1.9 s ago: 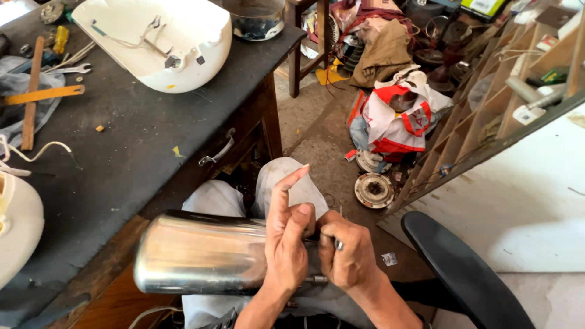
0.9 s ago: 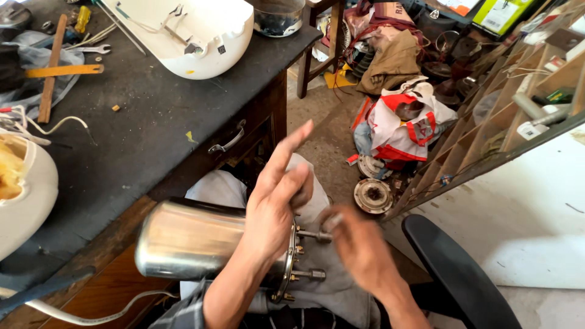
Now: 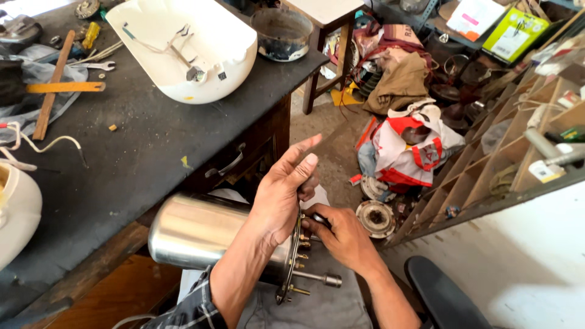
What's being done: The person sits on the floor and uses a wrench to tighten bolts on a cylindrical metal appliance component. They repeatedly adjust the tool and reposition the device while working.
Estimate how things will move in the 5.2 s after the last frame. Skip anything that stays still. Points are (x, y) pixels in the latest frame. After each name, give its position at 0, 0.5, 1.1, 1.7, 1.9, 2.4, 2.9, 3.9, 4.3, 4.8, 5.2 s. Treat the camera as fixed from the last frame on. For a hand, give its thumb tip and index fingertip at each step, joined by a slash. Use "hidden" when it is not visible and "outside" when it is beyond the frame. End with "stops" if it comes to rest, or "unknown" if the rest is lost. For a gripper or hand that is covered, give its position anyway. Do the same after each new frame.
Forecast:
stainless steel cylindrical tank: (227, 238) (236, 214) (239, 213) (241, 210) (242, 211) (242, 212) (241, 215) (235, 218) (235, 220) stops
metal open-end wrench: (318, 219) (326, 209) (328, 210) (360, 212) (352, 224) (353, 197) (332, 187) (327, 223) (336, 217) (334, 176) (332, 201)
left hand: (314, 160)/(321, 139) (312, 143)/(321, 119) (328, 149)/(341, 132) (331, 150)/(345, 131) (331, 151)/(344, 131) (331, 153)/(344, 132) (331, 154)/(342, 131) (327, 157)/(339, 134) (326, 160)/(335, 131) stops
right hand: (305, 223)/(306, 217) (315, 210)/(316, 206) (317, 211)/(321, 210) (374, 218)/(379, 210) (350, 223)/(356, 216) (346, 190)/(352, 181) (348, 158)/(340, 163) (327, 240)/(337, 236) (333, 210)/(340, 202) (340, 153)/(337, 153) (372, 195)/(379, 194)

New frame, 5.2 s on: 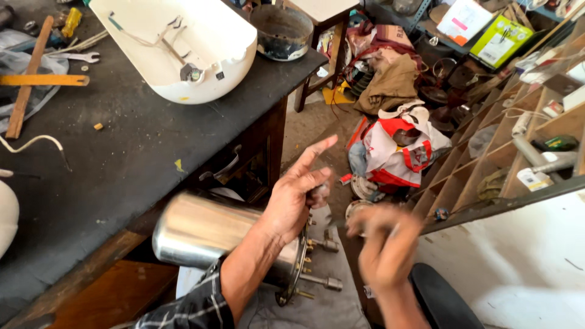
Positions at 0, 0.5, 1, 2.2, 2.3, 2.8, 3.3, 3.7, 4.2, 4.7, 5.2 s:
stainless steel cylindrical tank: (229, 238) (226, 237) (227, 238) (227, 240) (227, 238) (224, 240) (220, 240) (217, 244) (219, 244) (222, 244) (227, 241)
metal open-end wrench: (333, 214) (331, 259) (347, 251) (339, 226) (343, 218) (338, 201) (341, 218) (338, 216) (339, 214) (342, 189) (329, 196)
left hand: (330, 173)/(336, 139) (329, 173)/(337, 140) (329, 174)/(337, 140) (329, 178)/(336, 141) (329, 178)/(334, 141) (322, 177)/(323, 134) (317, 171)/(312, 132) (321, 174)/(321, 134) (306, 187)/(312, 147) (319, 197)/(324, 152) (299, 247)/(307, 177)
right hand: (377, 211)/(386, 212) (318, 272)/(330, 280) (345, 263)/(353, 271) (331, 221)/(340, 209) (333, 217)/(342, 205) (333, 192)/(340, 185) (353, 207)/(360, 204) (351, 204)/(357, 200) (350, 203)/(358, 197) (337, 187)/(343, 169) (334, 179)/(340, 164)

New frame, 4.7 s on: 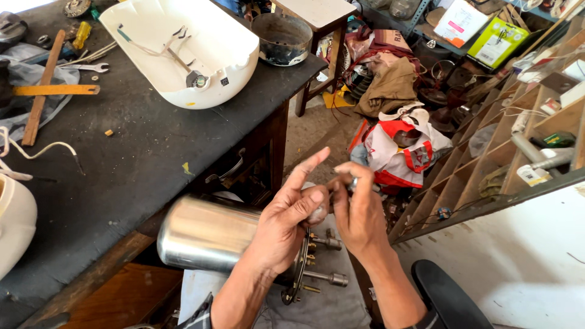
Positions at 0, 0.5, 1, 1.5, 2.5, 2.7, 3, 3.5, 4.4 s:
metal open-end wrench: (346, 187) (333, 194) (340, 198) (335, 263) (390, 206) (354, 266) (339, 277) (339, 276) (329, 236)
left hand: (323, 193)/(327, 151) (305, 241)/(311, 175) (303, 239)/(303, 199) (301, 235)/(301, 200) (304, 220)/(319, 211) (309, 205)/(322, 199) (311, 197)/(328, 196) (309, 180)/(327, 177) (325, 157)/(338, 155)
right hand: (340, 185)/(346, 168) (337, 177)/(343, 163) (348, 189)/(354, 171) (327, 282)/(344, 279) (387, 201)/(374, 206) (352, 265)/(353, 262) (328, 287)/(336, 278) (317, 272)/(323, 268) (323, 229)/(328, 227)

